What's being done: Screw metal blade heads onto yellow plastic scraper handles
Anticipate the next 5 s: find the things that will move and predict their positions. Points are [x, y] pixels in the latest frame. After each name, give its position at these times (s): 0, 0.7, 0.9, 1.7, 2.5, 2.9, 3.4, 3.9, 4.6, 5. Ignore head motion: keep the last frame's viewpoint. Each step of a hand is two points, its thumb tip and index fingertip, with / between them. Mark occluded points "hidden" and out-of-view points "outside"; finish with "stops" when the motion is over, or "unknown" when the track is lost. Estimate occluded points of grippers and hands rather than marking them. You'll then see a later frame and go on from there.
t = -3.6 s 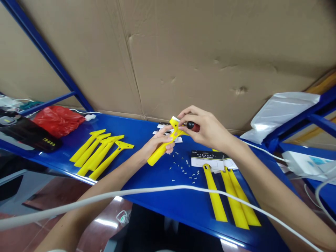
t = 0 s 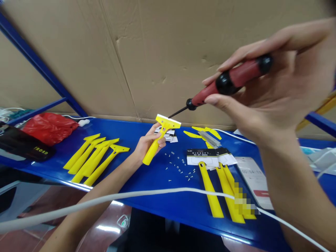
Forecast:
red and black screwdriver: [223, 85] [187, 106] [180, 116] [186, 109] [186, 111] [184, 109] stops
right hand: [203, 108]/[244, 56] [180, 120]/[193, 97] [176, 125]/[179, 114] [175, 119]/[181, 104] [174, 118]/[182, 106] [173, 121]/[179, 101] [173, 123]/[180, 92] [175, 121]/[181, 89] [174, 119]/[179, 92] [176, 120]/[177, 96]

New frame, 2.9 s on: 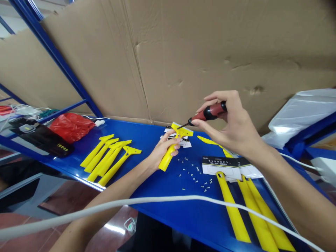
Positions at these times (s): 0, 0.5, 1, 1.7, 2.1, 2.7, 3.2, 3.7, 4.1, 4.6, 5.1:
right hand: [193, 126]/[202, 104] [193, 128]/[204, 95] [196, 126]/[206, 91] [195, 124]/[204, 95] [196, 125]/[201, 99] [195, 123]/[205, 110] [198, 122]/[206, 99] [197, 120]/[206, 97] [195, 121]/[203, 102] [195, 120]/[202, 96] [195, 120]/[206, 101]

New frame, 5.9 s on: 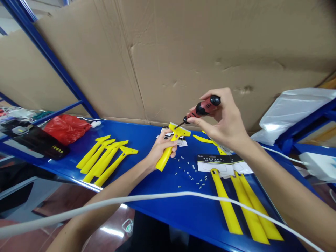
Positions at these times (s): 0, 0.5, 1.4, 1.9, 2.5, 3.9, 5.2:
yellow scraper with metal blade: [170, 146] [166, 141] [162, 137] [164, 137] [170, 147] stops
red and black screwdriver: [201, 109] [234, 90] [198, 152] [200, 148] [279, 78] [215, 108] [216, 106]
small silver screw: hidden hidden hidden [202, 185] [196, 125] [188, 136] [187, 136]
left hand: [180, 143]/[173, 132] [172, 141]/[171, 126] [166, 142]/[167, 120] [169, 140]/[169, 123] [177, 144]/[178, 133] stops
right hand: [189, 121]/[200, 103] [211, 99]/[237, 74] [198, 166]/[196, 151] [196, 160]/[198, 145] [249, 95]/[295, 58] [202, 119]/[213, 101] [201, 119]/[215, 100]

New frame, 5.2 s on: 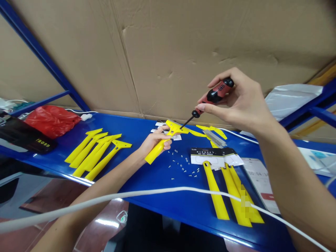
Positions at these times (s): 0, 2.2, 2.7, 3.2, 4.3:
yellow scraper with metal blade: [163, 141] [169, 145] [170, 145] [171, 146] [170, 149]
red and black screwdriver: [211, 98] hidden [206, 104] [213, 101] [209, 105]
small silver screw: [181, 129] hidden [173, 149] [180, 143] [176, 148]
left hand: [171, 138]/[172, 127] [177, 141]/[177, 131] [178, 142]/[177, 132] [180, 145]/[179, 133] [176, 149]/[180, 133]

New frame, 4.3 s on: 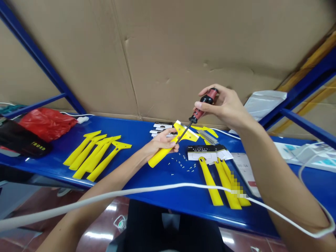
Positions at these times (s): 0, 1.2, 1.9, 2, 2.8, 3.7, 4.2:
red and black screwdriver: [203, 106] [268, 120] [221, 132] [221, 132] [223, 130] [204, 110] [202, 111]
small silver screw: [176, 144] [199, 115] [186, 130] [186, 131] [189, 133] [190, 130] [185, 131]
left hand: [176, 145]/[178, 131] [176, 138]/[172, 129] [178, 139]/[173, 132] [178, 139]/[173, 132] [179, 140]/[174, 132] [175, 137]/[171, 130] [175, 137]/[169, 131]
right hand: [194, 107]/[200, 96] [255, 116]/[285, 119] [207, 137]/[227, 127] [207, 137]/[227, 127] [206, 132]/[224, 120] [198, 121]/[197, 106] [200, 122]/[196, 109]

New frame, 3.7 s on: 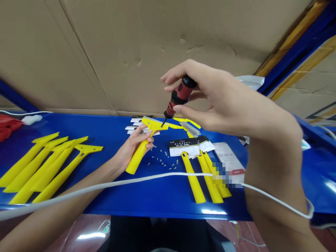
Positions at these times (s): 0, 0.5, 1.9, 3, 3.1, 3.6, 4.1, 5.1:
red and black screwdriver: [177, 98] [178, 99] [177, 95] [168, 94] stops
small silver screw: [162, 127] [159, 127] [154, 126] [153, 128] [153, 128] [156, 129] [153, 128] [152, 126]
right hand: [172, 113]/[168, 92] [177, 114]/[169, 97] [167, 110]/[168, 93] [161, 113]/[157, 85] [159, 111]/[158, 84] [159, 115]/[160, 83] [163, 116]/[160, 86] [162, 114]/[162, 91]

